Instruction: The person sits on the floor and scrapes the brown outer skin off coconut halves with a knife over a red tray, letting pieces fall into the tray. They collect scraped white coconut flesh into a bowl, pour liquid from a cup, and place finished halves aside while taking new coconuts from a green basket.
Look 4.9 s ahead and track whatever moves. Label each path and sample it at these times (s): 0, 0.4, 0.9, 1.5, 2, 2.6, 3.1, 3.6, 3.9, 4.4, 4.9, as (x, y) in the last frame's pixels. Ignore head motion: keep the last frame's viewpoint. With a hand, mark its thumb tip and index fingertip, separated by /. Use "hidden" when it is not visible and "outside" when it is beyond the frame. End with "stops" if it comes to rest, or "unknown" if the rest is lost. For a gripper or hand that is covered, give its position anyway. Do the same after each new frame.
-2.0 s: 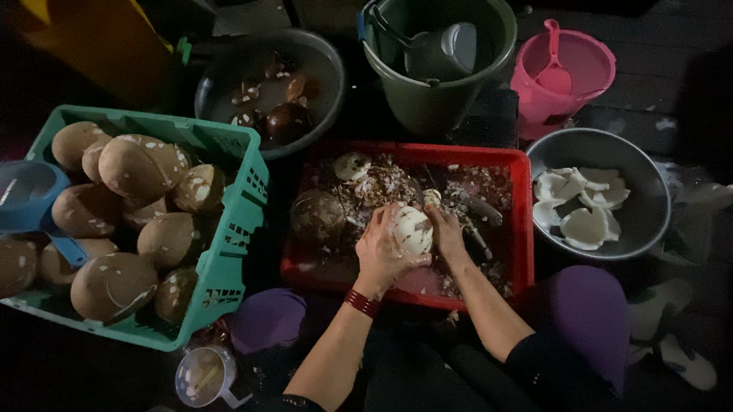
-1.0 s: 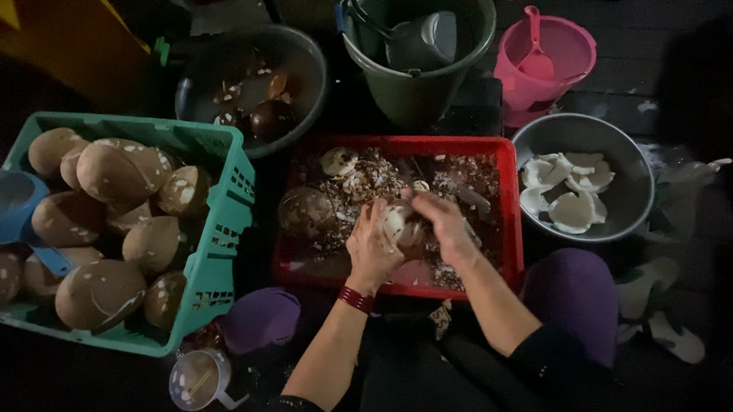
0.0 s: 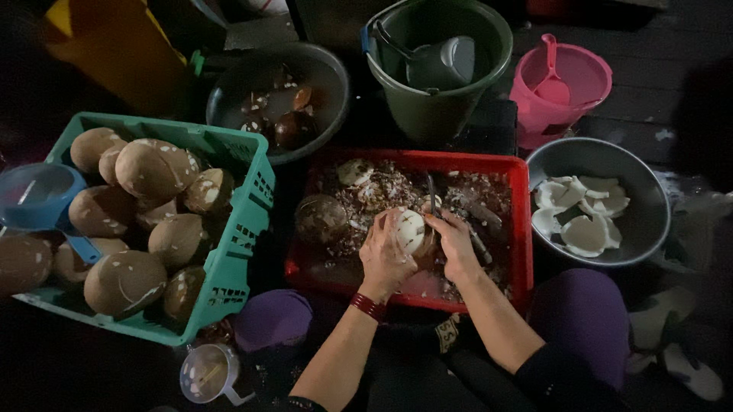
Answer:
small paring knife: (432, 193) (431, 194) (432, 192) (430, 195) (396, 222) (435, 198) stops
left hand: (402, 247)/(393, 209) (398, 242)/(397, 208) (420, 254)/(398, 209) (416, 242)/(400, 217) (409, 235)/(398, 210) (431, 251)/(391, 210) (432, 256)/(402, 210) (428, 250)/(391, 210) (429, 247)/(406, 203) (427, 261)/(414, 219) (426, 263)/(405, 223)
right hand: (429, 217)/(438, 214) (429, 218)/(441, 218) (440, 205)/(431, 203) (420, 226)/(415, 216) (418, 228)/(415, 208) (436, 217)/(434, 210) (440, 208)/(440, 208) (426, 215)/(421, 208) (428, 223)/(429, 220) (439, 212)/(426, 214) (430, 221)/(430, 217)

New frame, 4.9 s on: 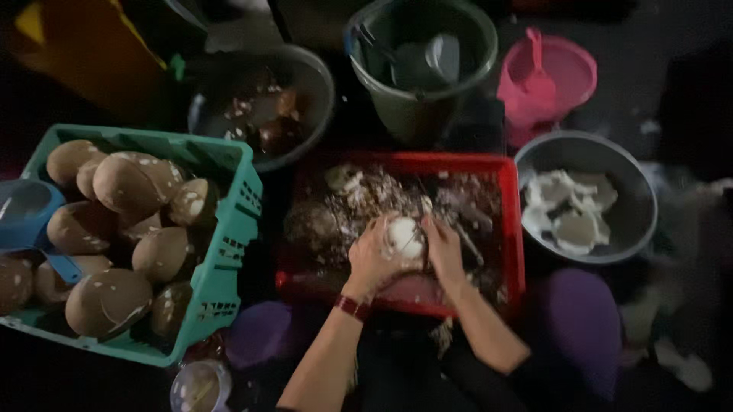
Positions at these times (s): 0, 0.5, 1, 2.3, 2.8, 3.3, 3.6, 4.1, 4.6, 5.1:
peeled white coconut: (403, 238) (394, 241) (403, 235) (407, 237) (390, 238) (398, 249) (399, 248) (359, 224) (353, 221) (350, 211)
small paring knife: (423, 197) (388, 224) (402, 207) hidden (373, 243) (425, 207) (433, 222) hidden hidden hidden
left hand: (419, 265)/(396, 225) (415, 254)/(392, 218) (413, 265)/(395, 220) (421, 262)/(400, 209) (411, 260)/(395, 210) (417, 282)/(383, 226) (412, 283)/(390, 219) (327, 231)/(350, 207) (323, 231)/(344, 207) (342, 222)/(368, 211)
right hand: (422, 223)/(421, 218) (405, 232)/(407, 221) (411, 219)/(404, 222) (560, 202)/(522, 192) (399, 248)/(400, 239) (434, 223)/(422, 220) (429, 231)/(429, 230) (470, 242)/(463, 215) (462, 240)/(471, 208) (408, 258)/(419, 227)

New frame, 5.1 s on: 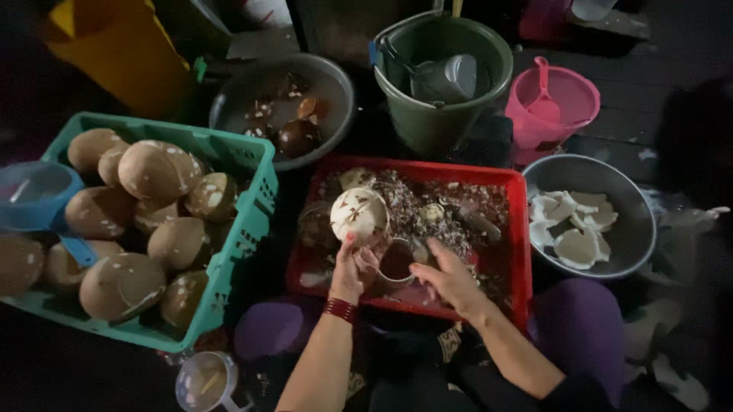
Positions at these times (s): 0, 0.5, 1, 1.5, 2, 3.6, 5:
peeled white coconut: (359, 216) (371, 222) (369, 220) (367, 224) (350, 211) (391, 229) (404, 251)
large dark-bladed knife: (419, 248) (385, 225) (385, 232) (384, 225) (396, 219) (452, 252) (452, 252)
left hand: (351, 226)/(376, 217) (372, 243)/(366, 213) (343, 232)/(367, 217) (345, 220)/(361, 216) (331, 213)/(345, 198) (371, 227)/(377, 207) (397, 247)/(401, 221)
right hand: (415, 265)/(426, 235) (406, 271)/(405, 273) (397, 272)/(399, 269) (401, 258)/(416, 244) (419, 254)/(421, 261) (594, 349)/outside (430, 267)/(403, 231)

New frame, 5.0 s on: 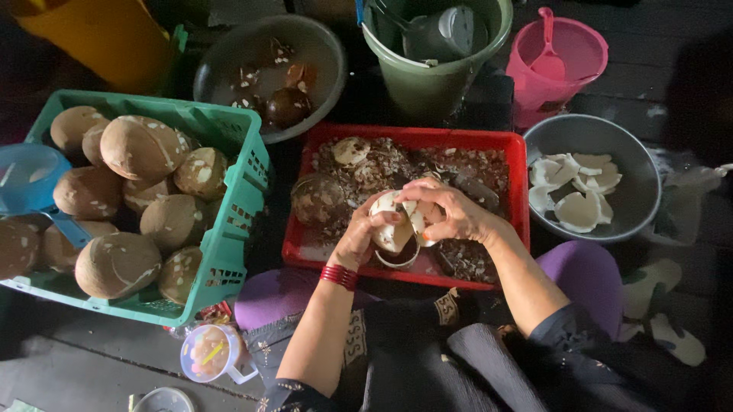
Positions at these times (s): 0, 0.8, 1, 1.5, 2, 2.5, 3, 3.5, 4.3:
white coconut half: hidden (362, 210) (378, 191) (391, 196) (404, 212) (348, 218) (373, 216) (364, 205) (369, 192)
white coconut half: hidden (458, 195) (464, 131) (406, 171) (419, 186) (475, 193) (398, 175) stops
wooden-handled scraping knife: (475, 190) (475, 190) (475, 190) (475, 190) (475, 190) (474, 187) (473, 185) (466, 159) (432, 200)
left hand: (394, 217)/(398, 191) (326, 195)/(381, 183) (347, 203)/(372, 179) (362, 200)/(388, 183) (401, 215)/(387, 185) (357, 226)/(354, 198) (365, 216)/(361, 201) (353, 207)/(353, 201) (341, 175)/(362, 163)
right hand: (427, 236)/(399, 201) (478, 184)/(443, 166) (502, 123)/(476, 91) (404, 207)/(442, 166) (417, 219)/(424, 188) (475, 207)/(477, 206) (482, 181)/(483, 167) (484, 191)/(493, 158) (412, 199)/(404, 198)

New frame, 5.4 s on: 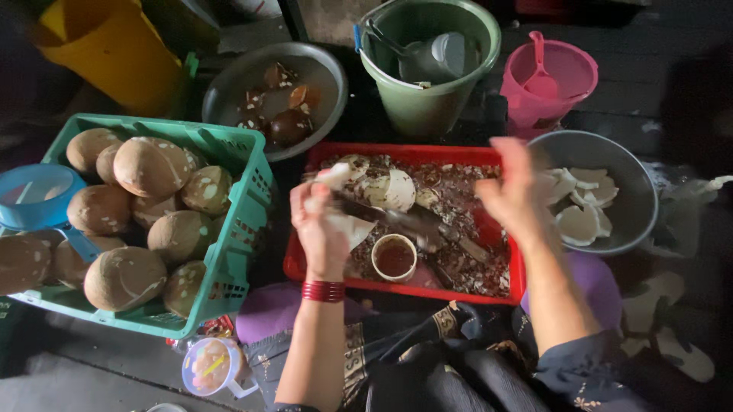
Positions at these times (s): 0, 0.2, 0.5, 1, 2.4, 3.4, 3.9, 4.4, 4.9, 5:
white coconut half: (347, 228) (354, 232) (354, 232) (354, 232) (354, 232) (354, 232) (354, 232) (354, 232) (360, 225) (364, 215)
white coconut flesh piece: (332, 179) (375, 195) (372, 205) (378, 204) (376, 201) (335, 153) (317, 131) (537, 143) hidden hidden
wooden-handled scraping knife: (395, 220) (412, 219) (427, 200) (482, 246) (474, 251) (500, 251) (511, 252) (520, 249) (501, 243) (498, 238)
left hand: (323, 186)/(319, 179) (381, 190)/(378, 185) (344, 196)/(361, 181) (360, 192)/(381, 180) (368, 177)/(391, 176) (312, 141)/(307, 144) (327, 137)/(311, 129) (489, 177)/(477, 132) (354, 223)/(356, 216) (357, 213)/(355, 201)
right hand: (480, 186)/(493, 147) (404, 232)/(402, 171) (418, 212)/(419, 213) (424, 225)/(425, 230) (410, 237)/(423, 238) (464, 252)/(466, 246) (450, 245)/(446, 241) (449, 223)/(448, 222) (429, 214)/(441, 214) (423, 217)/(435, 218)

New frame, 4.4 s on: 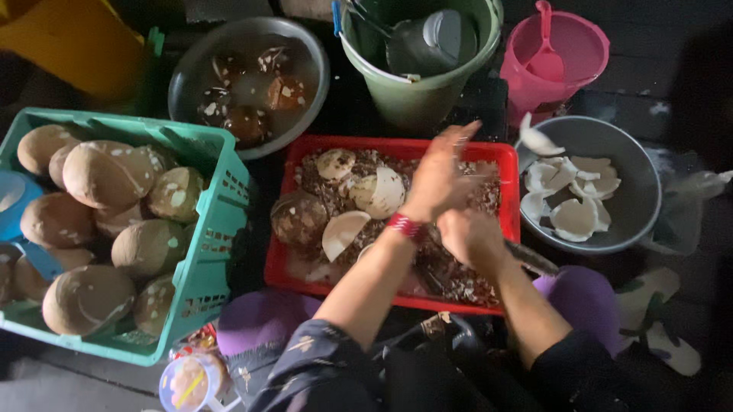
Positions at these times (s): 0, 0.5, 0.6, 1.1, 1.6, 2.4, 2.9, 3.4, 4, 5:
white coconut half: (344, 232) (346, 225) (350, 215) (368, 207) (376, 205) (374, 206) (376, 203) (378, 201) (375, 200) (344, 237)
wooden-handled scraping knife: (513, 251) (493, 246) (490, 242) (457, 245) (479, 238) (484, 238) (471, 252) (478, 227) (495, 234) (469, 217)
left hand: (484, 174)/(472, 125) (342, 218)/(344, 210) (344, 208)/(341, 196) (349, 199)/(357, 177) (347, 191)/(368, 177) (348, 194)/(369, 184) (348, 183)/(371, 167) (349, 181)/(377, 171) (356, 185)/(373, 168) (394, 205)/(393, 171)
right hand: (440, 220)/(440, 218) (419, 213)/(432, 213) (412, 217)/(425, 217) (396, 217)/(397, 213) (424, 203)/(420, 205) (416, 220)/(414, 225) (409, 235)/(412, 231) (406, 217)/(409, 209) (424, 229)/(428, 228) (434, 200)/(446, 200)

